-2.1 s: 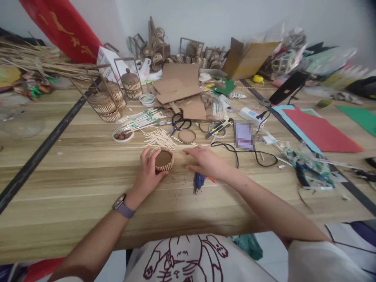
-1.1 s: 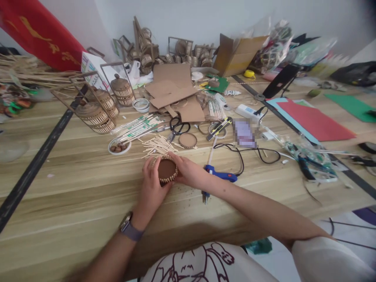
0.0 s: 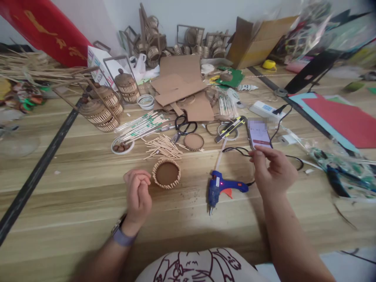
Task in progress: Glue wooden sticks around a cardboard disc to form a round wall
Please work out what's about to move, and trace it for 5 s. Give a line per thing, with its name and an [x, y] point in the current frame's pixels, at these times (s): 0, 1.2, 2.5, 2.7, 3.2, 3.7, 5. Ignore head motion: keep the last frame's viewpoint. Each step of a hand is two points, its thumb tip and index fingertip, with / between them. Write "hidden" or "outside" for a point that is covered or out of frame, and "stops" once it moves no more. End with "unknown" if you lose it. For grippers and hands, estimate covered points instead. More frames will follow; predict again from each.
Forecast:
round stick-walled basket: [166, 174] [169, 175] [134, 166] [135, 167] [136, 171] stops
thick cardboard disc: [193, 142] [193, 142] [193, 142] [193, 142] [193, 142] [193, 142] [199, 176]
blue hot glue gun: [220, 186] [220, 186] [220, 186] [220, 186] [216, 181] [225, 166] [234, 173]
left hand: [141, 179]/[148, 188] [173, 179]/[156, 160] [144, 165]/[117, 152] [147, 165]/[120, 152] [145, 166]/[137, 158] [175, 159]/[172, 148] [214, 187]/[203, 164]
right hand: [254, 152]/[250, 147] [246, 153]/[241, 149] [241, 154]/[233, 151] [233, 161]/[228, 160] [230, 185]/[224, 180] [231, 175]/[225, 171] [214, 178]/[215, 172]

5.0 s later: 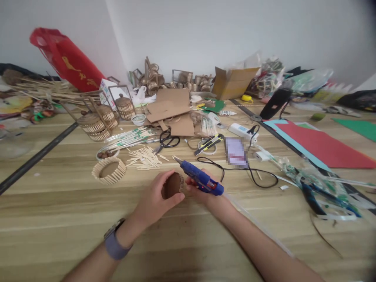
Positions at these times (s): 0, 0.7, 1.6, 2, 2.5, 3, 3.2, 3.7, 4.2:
thick cardboard disc: [173, 186] [175, 191] [178, 193] [171, 190] [167, 185] stops
blue hot glue gun: [201, 179] [200, 182] [198, 178] [208, 174] [201, 179] stops
left hand: [183, 194]/[177, 172] [187, 199]/[181, 178] [187, 200]/[182, 180] [175, 182]/[174, 177] [164, 177]/[169, 174] [164, 176]/[169, 174] [164, 177]/[170, 175] [164, 177]/[170, 174] [167, 180]/[168, 170]
right hand: [184, 185]/[188, 180] [187, 185]/[189, 183] [187, 182]/[190, 182] [192, 178]/[193, 179] [189, 185]/[194, 186] [188, 186]/[196, 187] [188, 186]/[195, 187] [189, 186]/[194, 186] [189, 186]/[189, 183]

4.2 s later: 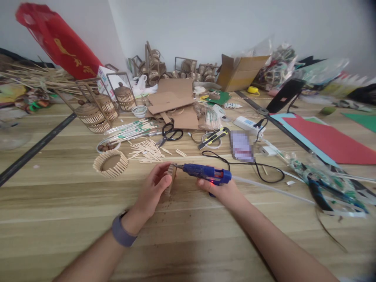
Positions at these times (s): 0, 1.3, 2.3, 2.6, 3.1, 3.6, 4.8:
blue hot glue gun: [207, 174] [207, 172] [207, 172] [206, 173] [211, 167] [209, 167] [203, 169]
left hand: [172, 174]/[172, 164] [178, 179]/[171, 162] [178, 179]/[170, 161] [174, 177]/[171, 162] [166, 192]/[181, 170] [169, 184]/[169, 160] [165, 183]/[170, 160]
right hand: [195, 180]/[194, 177] [197, 177]/[196, 181] [196, 177]/[195, 182] [195, 179]/[193, 178] [200, 170]/[203, 175] [199, 171]/[198, 174] [195, 172]/[196, 178]

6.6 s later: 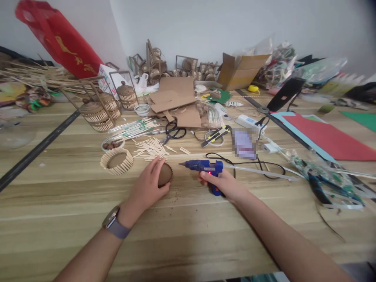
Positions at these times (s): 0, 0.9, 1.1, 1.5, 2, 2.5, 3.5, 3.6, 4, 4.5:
blue hot glue gun: [206, 168] [196, 183] [195, 184] [193, 185] [193, 185] [193, 185] [194, 180] [197, 174] [208, 171] [206, 169]
right hand: [198, 172]/[199, 178] [189, 192]/[190, 187] [188, 192]/[191, 189] [188, 193]/[190, 186] [188, 192]/[190, 186] [188, 192]/[191, 187] [189, 187]/[189, 183] [192, 180]/[191, 180] [211, 162]/[219, 172] [184, 148]/[183, 147]

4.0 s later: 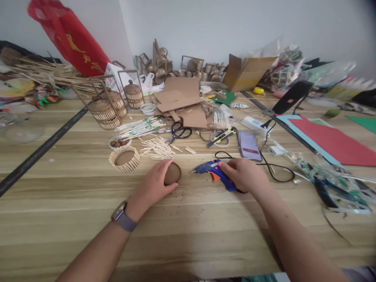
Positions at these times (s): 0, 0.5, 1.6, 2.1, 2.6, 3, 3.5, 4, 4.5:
short wooden stick: [190, 151] hidden [180, 179] [179, 180] [178, 180] [177, 180] [177, 181] [177, 180] [178, 178]
left hand: [173, 182]/[173, 159] [175, 182]/[174, 160] [175, 183]/[175, 160] [175, 183]/[175, 160] [174, 182]/[175, 160] [175, 183]/[176, 161] stops
right hand: [217, 162]/[224, 173] [190, 148]/[188, 147] [185, 179]/[182, 181] [182, 180]/[182, 181] [181, 180]/[182, 182] [180, 180]/[180, 182] [180, 180]/[179, 182] [181, 181]/[179, 183] [222, 174]/[230, 176]

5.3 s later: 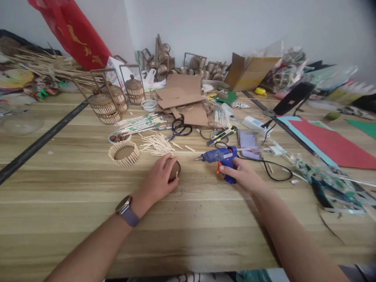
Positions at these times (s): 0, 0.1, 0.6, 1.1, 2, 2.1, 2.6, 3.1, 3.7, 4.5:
blue hot glue gun: [222, 157] [224, 161] [206, 174] [204, 176] [203, 176] [203, 176] [203, 176] [206, 170] [212, 171] [212, 171]
right hand: [216, 167]/[219, 166] [213, 171]/[218, 172] [201, 184]/[195, 179] [198, 185]/[193, 178] [197, 185]/[191, 179] [197, 185]/[190, 177] [196, 185]/[190, 175] [198, 179]/[194, 171] [212, 154]/[215, 157] [185, 148]/[187, 144]

